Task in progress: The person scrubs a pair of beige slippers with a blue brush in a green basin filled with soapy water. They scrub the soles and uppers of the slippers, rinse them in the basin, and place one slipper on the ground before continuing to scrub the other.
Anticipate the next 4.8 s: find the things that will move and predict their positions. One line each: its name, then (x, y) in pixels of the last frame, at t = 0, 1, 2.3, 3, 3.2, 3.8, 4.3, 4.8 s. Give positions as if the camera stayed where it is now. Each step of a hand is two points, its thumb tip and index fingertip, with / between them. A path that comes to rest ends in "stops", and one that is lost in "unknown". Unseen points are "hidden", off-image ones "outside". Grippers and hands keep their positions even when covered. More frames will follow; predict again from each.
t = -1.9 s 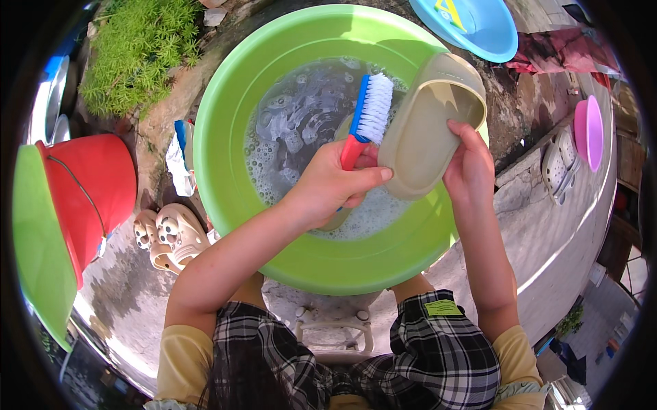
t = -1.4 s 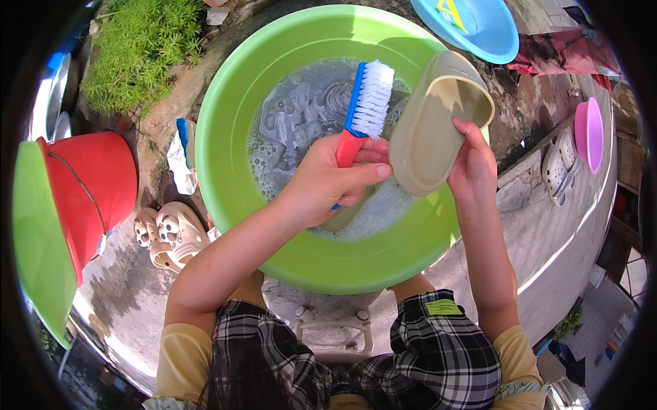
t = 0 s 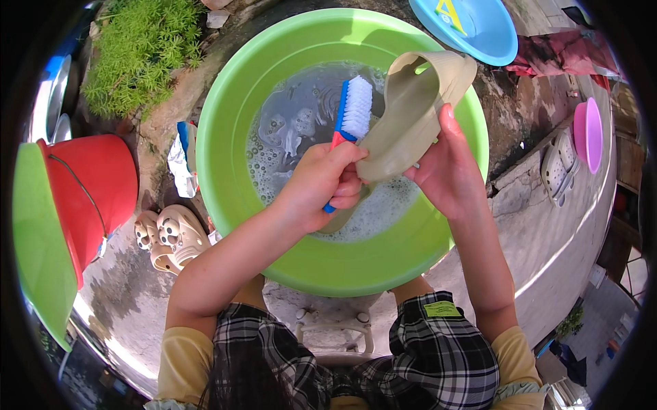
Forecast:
blue and red scrub brush: (346, 131) (389, 102) (376, 99) (386, 101) (311, 116) (397, 126) (364, 126) (272, 102)
beige slide slipper: (414, 113) (406, 123) (412, 108) (435, 112) (453, 118) (435, 119) (398, 127) (402, 136)
left hand: (362, 150)/(359, 163) (382, 116)/(389, 96) (371, 134)/(384, 103) (365, 137)/(386, 106) (304, 134)/(305, 105) (379, 136)/(371, 114) (367, 139)/(350, 134) (283, 121)/(265, 115)
right hand: (453, 105)/(409, 103) (409, 127)/(403, 109) (424, 107)/(408, 94) (455, 111)/(427, 99) (484, 113)/(437, 103) (427, 123)/(432, 99) (399, 141)/(409, 109) (431, 133)/(397, 138)

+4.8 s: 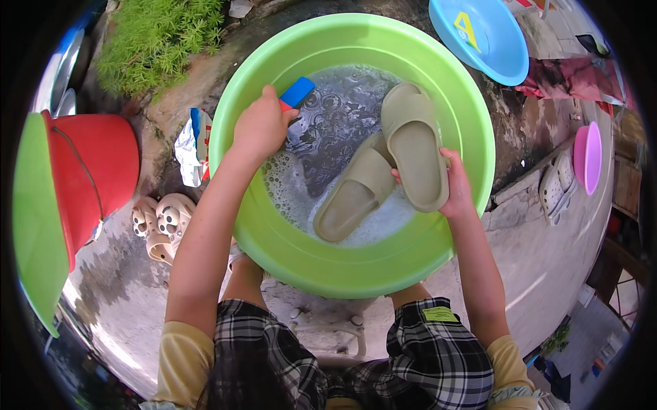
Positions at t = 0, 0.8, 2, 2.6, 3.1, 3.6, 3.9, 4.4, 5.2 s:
blue and red scrub brush: (291, 98) (371, 98) (345, 109) (385, 146) (318, 103) (383, 127) (373, 113) (387, 133) (362, 119)
beige slide slipper: (414, 146) (396, 149) (388, 150) (388, 155) (383, 143) (390, 146) (387, 146) (392, 153) (403, 172)
left hand: (299, 118)/(282, 111) (362, 139)/(386, 108) (339, 129)/(340, 104) (361, 153)/(379, 124) (325, 116)/(319, 96) (376, 145)/(382, 121) (373, 140)/(383, 114) (380, 151)/(387, 126) (348, 139)/(354, 114)
right hand: (442, 146)/(409, 147) (395, 145)/(409, 139) (402, 178)/(413, 173) (394, 176)/(406, 168) (400, 173)/(410, 160) (398, 174)/(407, 165) (398, 174)/(408, 166) (397, 173)/(407, 166) (409, 139)/(411, 147)

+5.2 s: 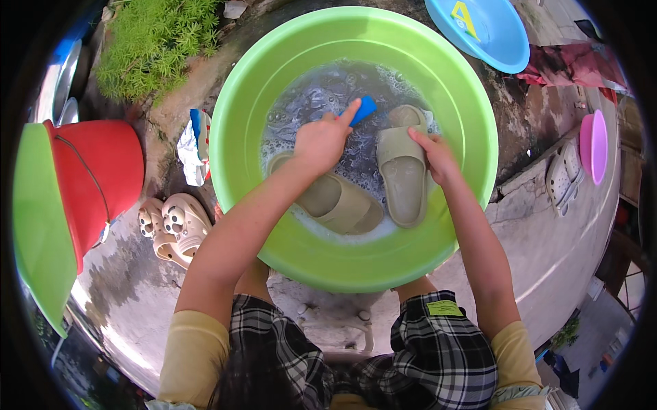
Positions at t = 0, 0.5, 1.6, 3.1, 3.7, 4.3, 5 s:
blue and red scrub brush: (357, 113) (397, 100) (395, 126) hidden (336, 87) (367, 174) (351, 88)
beige slide slipper: (402, 164) (409, 114) (414, 112) (392, 166) (400, 170) (414, 166) (409, 129)
left hand: (345, 133)/(350, 108) (388, 126)/(393, 91) (401, 146)/(379, 112) (338, 107)/(341, 97) (326, 95)/(328, 89) (364, 182)/(363, 159) (348, 105)/(348, 82)
right hand: (407, 130)/(410, 138) (416, 117)/(424, 111) (427, 120)/(441, 112) (406, 151)/(414, 131) (421, 152)/(418, 133) (442, 138)/(442, 126) (440, 155)/(446, 141)

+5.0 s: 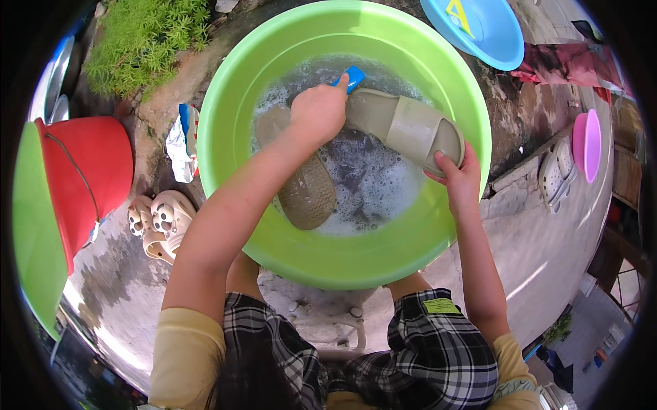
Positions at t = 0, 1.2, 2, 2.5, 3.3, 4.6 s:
blue and red scrub brush: (347, 82) (321, 94) (418, 153) (337, 85) (316, 79) (314, 81)
beige slide slipper: (406, 125) (403, 117) (397, 120) (395, 129) (415, 123) (523, 159)
left hand: (343, 99)/(345, 76) (322, 94)/(320, 80) (399, 152)/(411, 128) (338, 96)/(339, 82) (321, 93)/(320, 81) (311, 104)/(317, 74)
right hand: (437, 152)/(442, 137) (430, 158)/(436, 135) (419, 166)/(424, 143) (429, 165)/(429, 141) (431, 157)/(438, 142) (559, 194)/(561, 177)

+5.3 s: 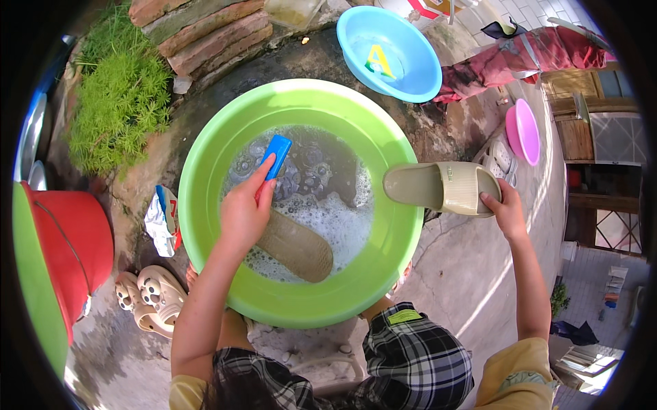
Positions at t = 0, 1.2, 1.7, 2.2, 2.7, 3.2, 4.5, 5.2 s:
blue and red scrub brush: (273, 164) (267, 170) (268, 176) (266, 177) (247, 179) (249, 193) (322, 170) (307, 166)
beige slide slipper: (446, 189) (428, 193) (471, 212) (458, 244) (446, 229) stops
beige slide slipper: (291, 244) (291, 244) (291, 244) (291, 244) (291, 244) (272, 240) (329, 185) (320, 196)
left hand: (270, 184)/(270, 158) (266, 186)/(268, 160) (264, 190)/(267, 168) (263, 193)/(265, 170) (252, 192)/(239, 173) (252, 203)/(239, 188) (320, 190)/(317, 166) (311, 182)/(307, 165)
right hand: (483, 194)/(484, 181) (468, 203)/(464, 194) (498, 229)/(493, 229) (486, 226)/(485, 226) (333, 245)/(337, 202) (289, 266)/(274, 231) (346, 205)/(347, 189) (351, 221)/(349, 202)

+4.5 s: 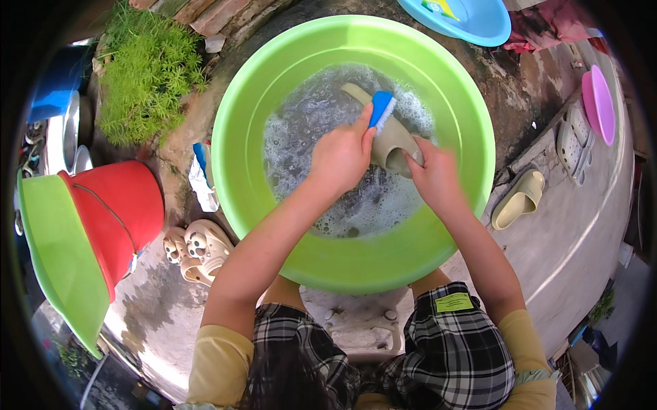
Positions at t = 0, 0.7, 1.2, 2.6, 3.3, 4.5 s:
blue and red scrub brush: (377, 116) (362, 111) (358, 105) (402, 140) (383, 124) (393, 136)
beige slide slipper: (387, 133) (378, 146) (388, 150) (387, 123) (395, 135) (398, 131)
left hand: (375, 139)/(371, 112) (365, 129)/(361, 110) (355, 124)/(353, 104) (383, 150)/(385, 124) (387, 155)/(389, 126) (384, 158)/(394, 134)
right hand: (406, 158)/(408, 139) (413, 177)/(411, 155) (416, 174)/(414, 153) (413, 159)/(420, 142) (414, 157)/(416, 152) (421, 152)/(418, 149)

